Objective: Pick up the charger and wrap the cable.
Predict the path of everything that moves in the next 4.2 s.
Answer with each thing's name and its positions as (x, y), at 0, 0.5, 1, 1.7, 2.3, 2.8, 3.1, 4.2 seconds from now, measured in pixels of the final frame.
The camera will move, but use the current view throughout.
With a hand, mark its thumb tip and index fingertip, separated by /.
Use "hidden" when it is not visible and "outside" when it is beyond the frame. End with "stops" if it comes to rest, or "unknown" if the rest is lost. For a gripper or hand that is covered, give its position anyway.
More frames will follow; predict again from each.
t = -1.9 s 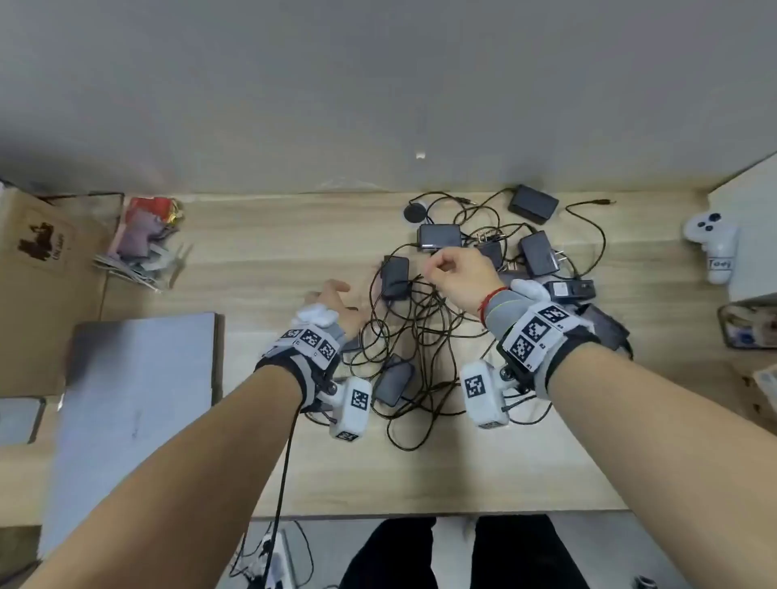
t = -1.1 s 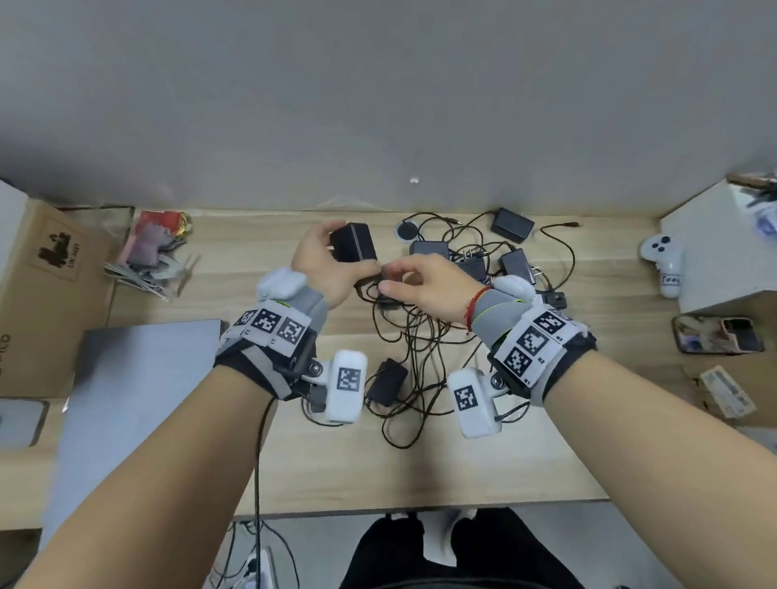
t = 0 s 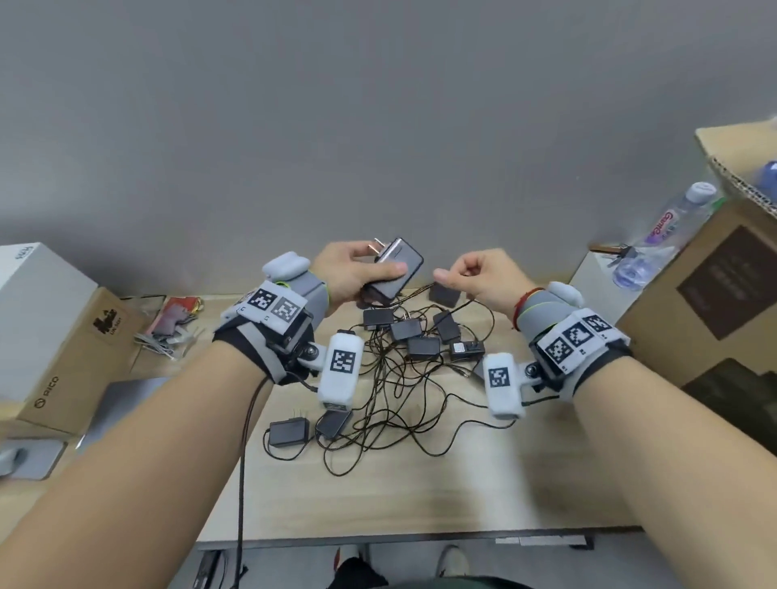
black charger with cable: (396, 266) (346, 252) (325, 259) (321, 232) (331, 255) (315, 203) (305, 216) (324, 206)
left hand: (408, 268)/(400, 260) (362, 236)/(363, 238) (342, 249)/(344, 254) (342, 224)/(331, 224) (353, 261)/(345, 250) (334, 199)/(308, 202) (330, 211)/(305, 211) (343, 208)/(315, 204)
right hand: (432, 269)/(451, 287) (364, 228)/(375, 255) (370, 238)/(374, 263) (352, 251)/(360, 273) (337, 214)/(355, 218) (334, 240)/(332, 268) (317, 245)/(326, 268) (332, 229)/(329, 251)

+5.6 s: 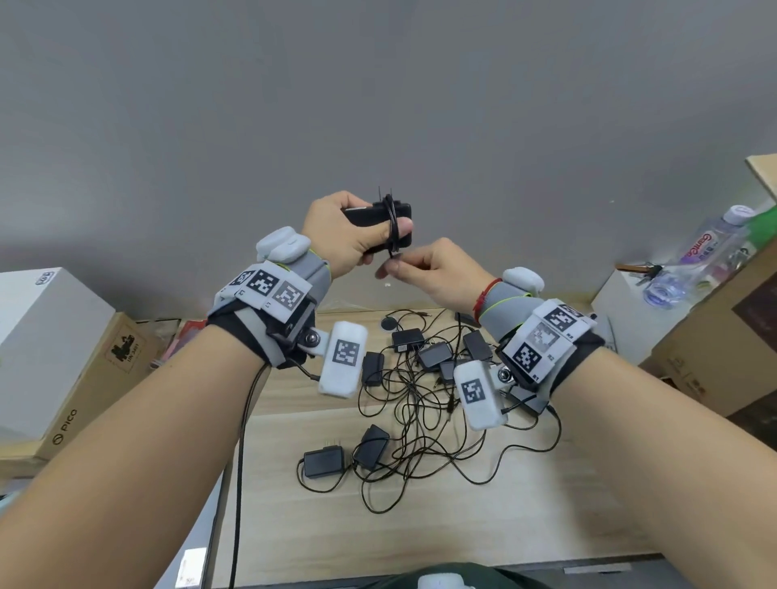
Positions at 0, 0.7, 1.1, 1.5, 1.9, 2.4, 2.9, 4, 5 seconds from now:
black charger with cable: (382, 225) (396, 258) (400, 230) (375, 220) (377, 255) (384, 256) (395, 252) (397, 265) (418, 306)
left hand: (407, 224)/(369, 220) (419, 274)/(385, 252) (422, 239)/(386, 228) (398, 216)/(361, 217) (396, 259)/(383, 237) (397, 255)/(389, 244) (394, 255)/(390, 236) (423, 251)/(402, 271) (439, 324)/(424, 309)
right hand: (385, 262)/(379, 277) (403, 219)/(413, 228) (408, 235)/(407, 254) (392, 268)/(387, 285) (396, 262)/(398, 268) (406, 249)/(400, 244) (398, 266)/(411, 263) (424, 243)/(428, 242) (435, 261)/(449, 258)

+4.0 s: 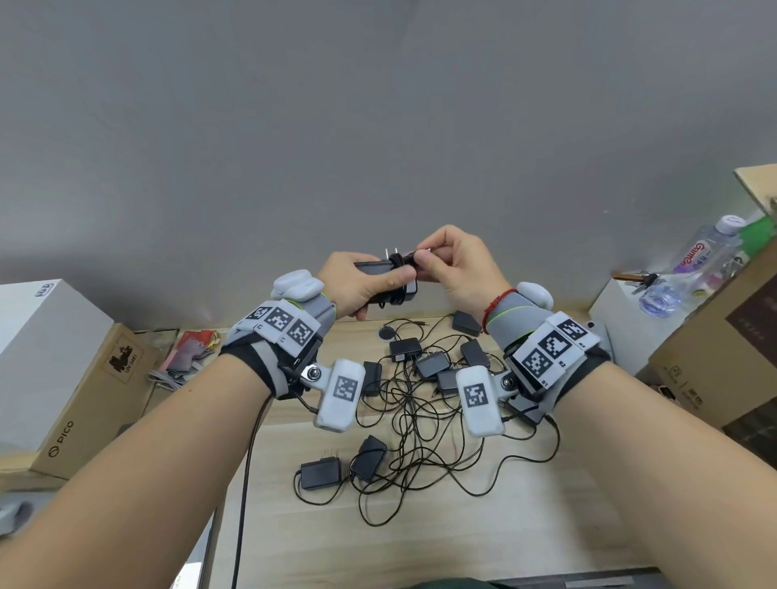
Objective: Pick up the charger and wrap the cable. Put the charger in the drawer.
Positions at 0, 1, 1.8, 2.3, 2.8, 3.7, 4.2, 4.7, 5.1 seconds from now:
black charger with cable: (391, 277) (411, 317) (450, 420) (547, 562) outside outside outside outside outside
left hand: (416, 263)/(396, 283) (433, 336)/(419, 320) (468, 440)/(472, 405) (567, 581)/(546, 533) outside outside outside outside outside
right hand: (418, 255)/(421, 254) (429, 273)/(443, 269) (477, 400)/(472, 416) (616, 561)/(625, 577) outside outside outside outside outside

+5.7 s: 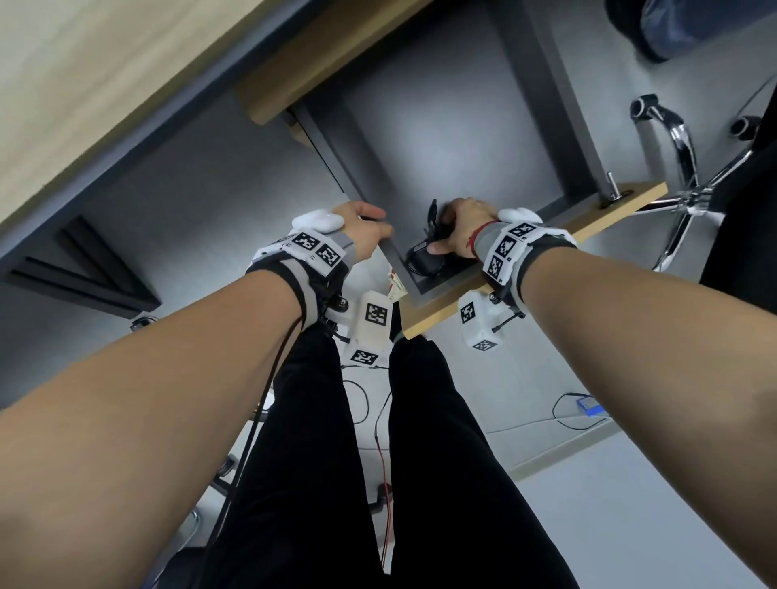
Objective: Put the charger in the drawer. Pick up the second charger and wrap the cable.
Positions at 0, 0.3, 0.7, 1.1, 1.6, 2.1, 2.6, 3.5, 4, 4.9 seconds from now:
left hand: (393, 227)/(388, 214) (374, 197)/(375, 185) (46, 19)/outside outside outside unknown
right hand: (427, 247)/(450, 225) (425, 208)/(436, 188) outside outside outside unknown

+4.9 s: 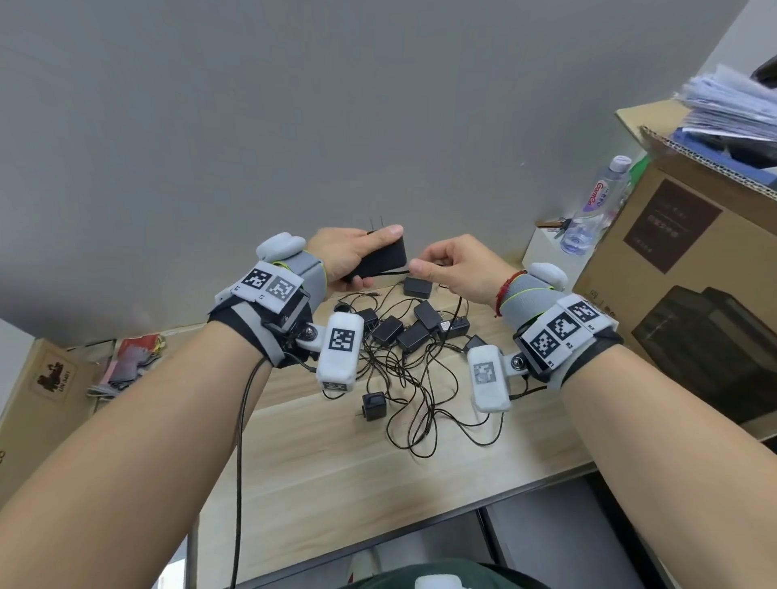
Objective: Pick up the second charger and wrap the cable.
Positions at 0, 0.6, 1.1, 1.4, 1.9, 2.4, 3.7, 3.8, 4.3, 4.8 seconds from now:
black charger with cable: (381, 255) (392, 287) (407, 280) (388, 246) (359, 256) (372, 292) (369, 271) (378, 270) (376, 230) (362, 268)
left hand: (401, 224)/(387, 252) (421, 289)/(399, 287) (433, 280)/(410, 282) (407, 240)/(384, 249) (385, 249)/(352, 251) (399, 304)/(372, 291) (396, 276)/(362, 267) (406, 279)/(369, 266) (396, 229)/(359, 231) (396, 269)/(357, 264)
right hand: (410, 261)/(415, 276) (404, 259)/(419, 258) (407, 238)/(414, 252) (401, 263)/(392, 283) (371, 275)/(386, 301) (380, 253)/(398, 251) (388, 225)/(392, 234) (391, 222)/(396, 229) (380, 264)/(372, 282) (379, 259)/(388, 267)

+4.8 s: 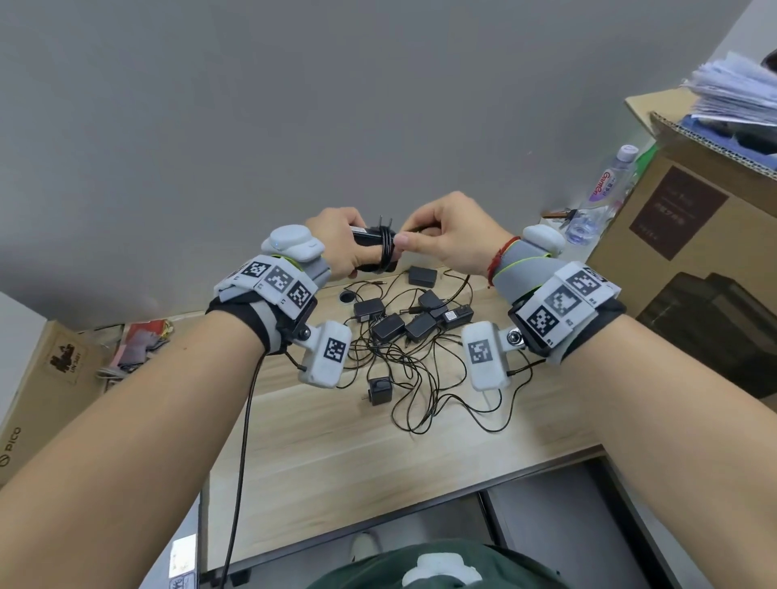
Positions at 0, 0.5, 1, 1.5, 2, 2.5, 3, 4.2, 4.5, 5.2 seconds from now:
black charger with cable: (375, 248) (402, 247) (377, 207) (372, 244) (380, 228) (395, 228) (394, 235) (399, 263) (408, 263) (474, 320)
left hand: (408, 249)/(369, 245) (422, 258)/(388, 243) (398, 196)/(380, 187) (388, 244)/(379, 227) (385, 231)/(380, 213) (392, 233)/(392, 211) (389, 233)/(398, 236) (428, 283)/(411, 256) (438, 277)/(408, 261) (469, 339)/(458, 303)
right hand: (392, 239)/(401, 248) (413, 211)/(420, 227) (389, 258)/(384, 271) (395, 237)/(391, 234) (394, 240)/(405, 216) (398, 234)/(415, 232) (404, 226)/(412, 215) (416, 226)/(424, 229) (422, 244)/(415, 244) (484, 296)/(478, 297)

